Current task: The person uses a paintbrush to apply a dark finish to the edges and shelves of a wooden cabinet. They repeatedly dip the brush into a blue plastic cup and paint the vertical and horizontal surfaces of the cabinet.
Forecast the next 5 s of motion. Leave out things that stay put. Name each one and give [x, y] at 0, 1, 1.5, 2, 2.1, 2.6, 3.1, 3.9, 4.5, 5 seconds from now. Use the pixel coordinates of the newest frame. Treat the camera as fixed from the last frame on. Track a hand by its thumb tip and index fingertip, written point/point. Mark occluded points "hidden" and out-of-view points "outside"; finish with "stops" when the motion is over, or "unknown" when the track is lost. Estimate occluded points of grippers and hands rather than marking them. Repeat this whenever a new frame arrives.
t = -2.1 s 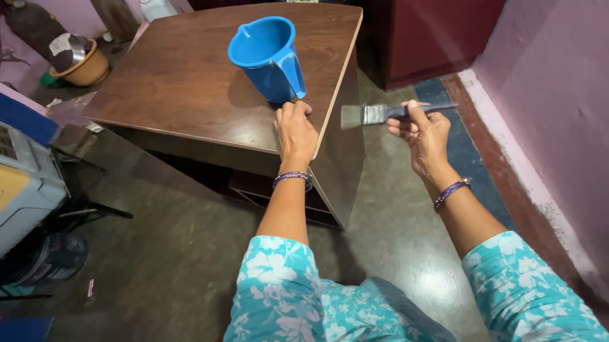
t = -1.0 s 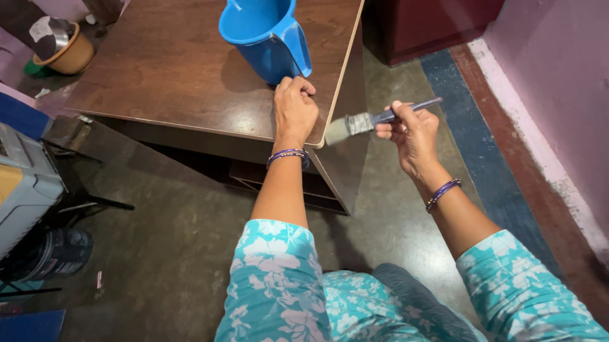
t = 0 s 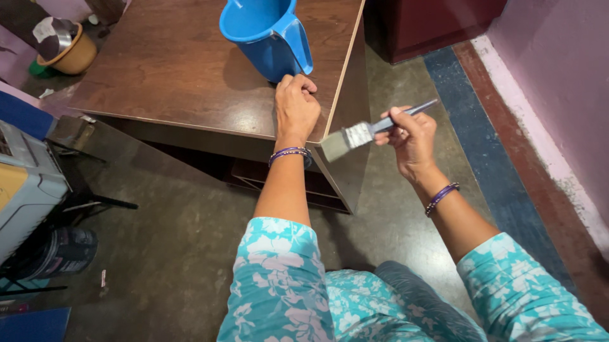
paintbrush with dark handle: [378, 127] [388, 110] [396, 102] [394, 102] [398, 100] [393, 104] [394, 109] [395, 105] [389, 110] [398, 101]
left hand: [303, 92]/[311, 90] [303, 94]/[311, 90] [303, 93]/[312, 73] [305, 91]/[314, 73] [305, 91]/[313, 73] [315, 82]/[315, 70] [318, 83]/[314, 66] stops
right hand: [397, 110]/[388, 115] [410, 94]/[401, 101] [419, 90]/[407, 96] [416, 89]/[404, 97] [420, 88]/[408, 95] [416, 92]/[403, 100] [415, 95]/[404, 102] [418, 95]/[405, 102] [412, 97]/[400, 103] [422, 92]/[409, 98]

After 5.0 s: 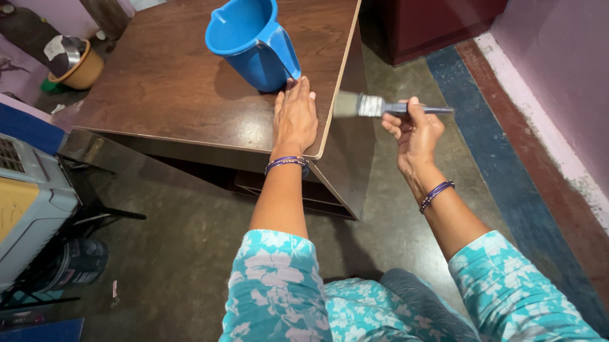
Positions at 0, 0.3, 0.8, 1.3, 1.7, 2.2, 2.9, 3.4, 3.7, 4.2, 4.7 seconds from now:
paintbrush with dark handle: [392, 108] [394, 106] [396, 105] [387, 106] [385, 110] [382, 118] [383, 124] [378, 133] [384, 126] [381, 136] [377, 138]
right hand: [415, 99]/[403, 105] [416, 99]/[403, 104] [420, 95]/[408, 101] [405, 100]/[394, 104] [403, 104]/[393, 108] [401, 110]/[392, 115] [402, 114]/[393, 121] [395, 120]/[388, 126] [404, 117]/[395, 123] [398, 122]/[389, 129] [395, 127]/[386, 135]

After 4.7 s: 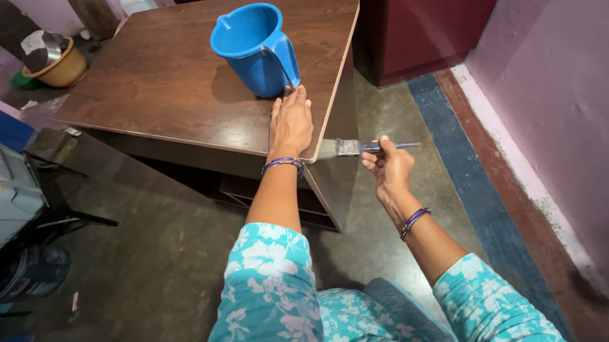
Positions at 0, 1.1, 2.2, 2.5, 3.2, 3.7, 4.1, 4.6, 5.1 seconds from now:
paintbrush with dark handle: [367, 147] [331, 188] [352, 181] [366, 154] [388, 72] [394, 64] [393, 68] [396, 62] [393, 68]
left hand: [307, 102]/[302, 88] [294, 115]/[291, 98] [293, 113]/[292, 97] [294, 112]/[293, 96] [309, 94]/[311, 76] [324, 86]/[323, 65] stops
right hand: [384, 138]/[376, 145] [331, 192]/[331, 181] [352, 183]/[350, 174] [365, 152]/[365, 145] [396, 62]/[394, 65] [405, 57]/[398, 63] [405, 60]/[397, 64] [410, 53]/[402, 59] [404, 60]/[395, 64]

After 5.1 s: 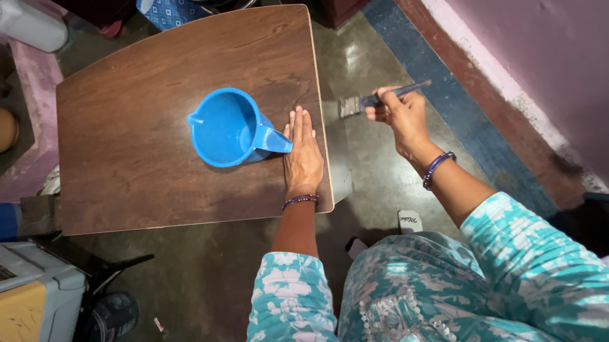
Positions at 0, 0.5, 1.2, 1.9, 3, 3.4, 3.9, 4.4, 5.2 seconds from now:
paintbrush with dark handle: [374, 100] [375, 93] [374, 93] [372, 83] [374, 50] [372, 50] [373, 36] [369, 35] [367, 30]
left hand: [312, 132]/[305, 111] [313, 132]/[305, 111] [312, 132]/[305, 110] [313, 131]/[305, 108] [309, 82]/[298, 64] [310, 79]/[298, 59] stops
right hand: [383, 92]/[374, 94] [386, 82]/[379, 86] [384, 80]/[377, 86] [379, 73]/[372, 78] [383, 39]/[376, 44] [384, 37]/[376, 42] [386, 25]/[377, 30] [379, 25]/[372, 30] [377, 20]/[370, 24]

